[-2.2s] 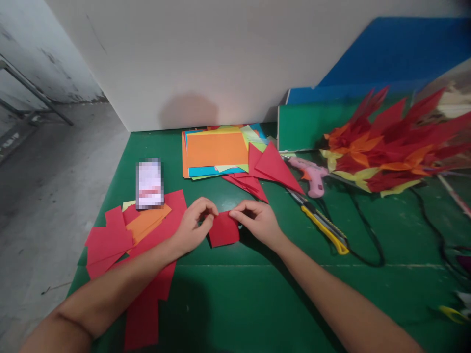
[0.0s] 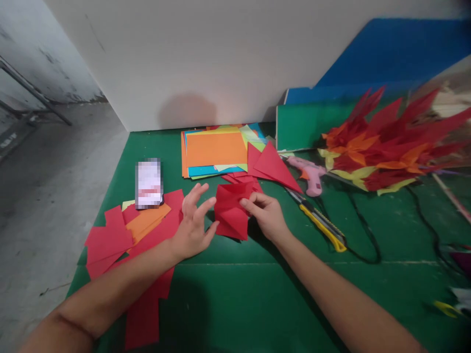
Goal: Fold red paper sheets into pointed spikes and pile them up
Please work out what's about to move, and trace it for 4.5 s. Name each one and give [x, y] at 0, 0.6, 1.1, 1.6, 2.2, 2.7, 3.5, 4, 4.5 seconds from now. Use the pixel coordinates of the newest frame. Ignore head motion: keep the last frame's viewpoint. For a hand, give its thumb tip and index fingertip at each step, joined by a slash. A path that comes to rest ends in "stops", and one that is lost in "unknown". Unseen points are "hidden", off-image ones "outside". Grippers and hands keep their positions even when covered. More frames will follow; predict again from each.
red paper sheet: [233, 211] [234, 222] [230, 220] [228, 226] [225, 227] stops
left hand: [215, 218]/[217, 200] [206, 211]/[211, 218] [209, 213]/[217, 215] [216, 233]/[231, 218] [229, 242]/[227, 211] [229, 239]/[223, 207] [228, 239]/[223, 207] [226, 232]/[221, 208] [226, 232]/[220, 211]
right hand: [241, 199]/[251, 212] [245, 203]/[253, 216] [246, 195]/[249, 202] [242, 204]/[238, 194] [241, 202]/[235, 203] [231, 218]/[224, 219] [229, 221]/[222, 222] stops

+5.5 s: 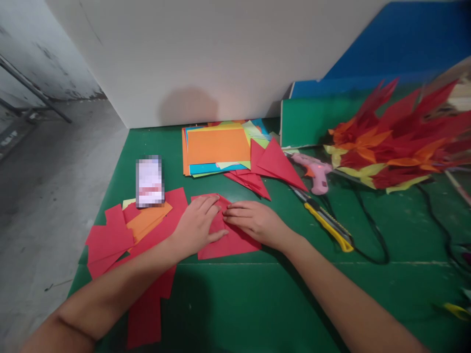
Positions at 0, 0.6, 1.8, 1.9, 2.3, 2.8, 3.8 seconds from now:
right hand: [232, 222]/[221, 225] [232, 222]/[223, 224] [252, 215]/[250, 223] [249, 215]/[242, 219] [234, 207]/[219, 194] [257, 209]/[250, 216] [245, 198]/[234, 196]

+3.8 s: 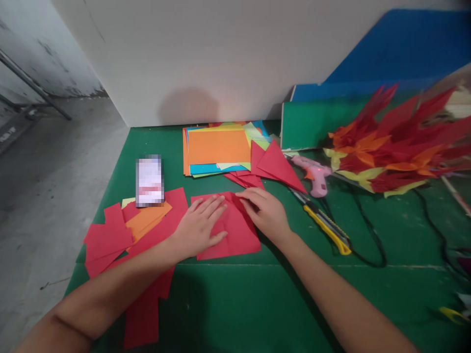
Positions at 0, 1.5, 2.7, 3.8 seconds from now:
right hand: [245, 199]/[234, 197] [243, 207]/[233, 208] [243, 207]/[232, 208] [257, 202]/[246, 206]

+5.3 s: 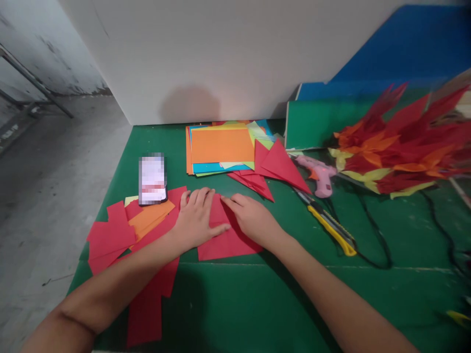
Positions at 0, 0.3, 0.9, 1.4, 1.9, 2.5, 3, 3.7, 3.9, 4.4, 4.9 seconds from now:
left hand: [229, 221]/[215, 192] [214, 204]/[201, 196] [215, 207]/[216, 204] [222, 215]/[225, 215] [220, 215]/[225, 215] [220, 219]/[226, 217] [222, 219]/[224, 216] [206, 228]/[221, 214] [203, 230]/[222, 216] [207, 229]/[221, 213] [216, 218]/[216, 196]
right hand: [234, 208]/[221, 198] [234, 209]/[217, 193] [238, 205]/[229, 199] [239, 208]/[229, 203] [238, 208]/[228, 203] [237, 208]/[228, 201] [237, 208]/[222, 195] [236, 208]/[222, 193] [235, 209]/[219, 196] [233, 211]/[216, 199] [237, 208]/[224, 188]

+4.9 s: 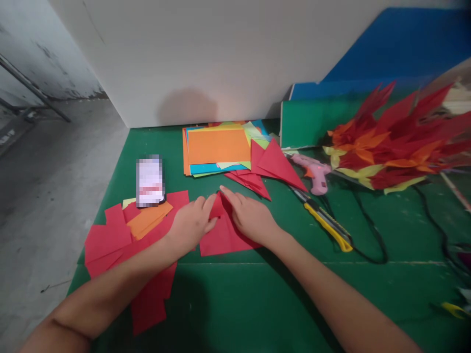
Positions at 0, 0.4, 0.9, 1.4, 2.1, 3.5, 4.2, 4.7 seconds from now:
left hand: [215, 218]/[214, 197] [203, 197]/[202, 186] [205, 196]/[203, 189] [206, 200]/[211, 200] [210, 202]/[212, 204] stops

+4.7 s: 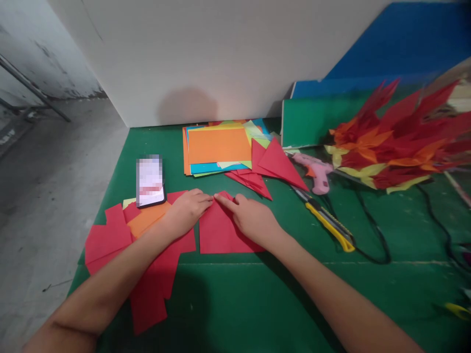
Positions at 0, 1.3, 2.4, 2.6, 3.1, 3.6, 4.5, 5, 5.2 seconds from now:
red paper sheet: [226, 225] [226, 225] [227, 224] [227, 224] [231, 228] [232, 218] [220, 216] stops
left hand: [211, 205]/[214, 206] [207, 202]/[204, 204] [209, 215]/[203, 224] [216, 215]/[208, 209] [224, 217]/[217, 215] [234, 253]/[234, 253] [229, 239]/[241, 229] [229, 240]/[243, 231] [232, 238]/[239, 231]
right hand: [235, 209]/[219, 194] [236, 209]/[223, 188] [237, 209]/[226, 189] [238, 204]/[232, 189] [238, 207]/[228, 203] [231, 218]/[213, 209] [248, 197]/[235, 186] [242, 198]/[242, 179] [243, 196]/[240, 190]

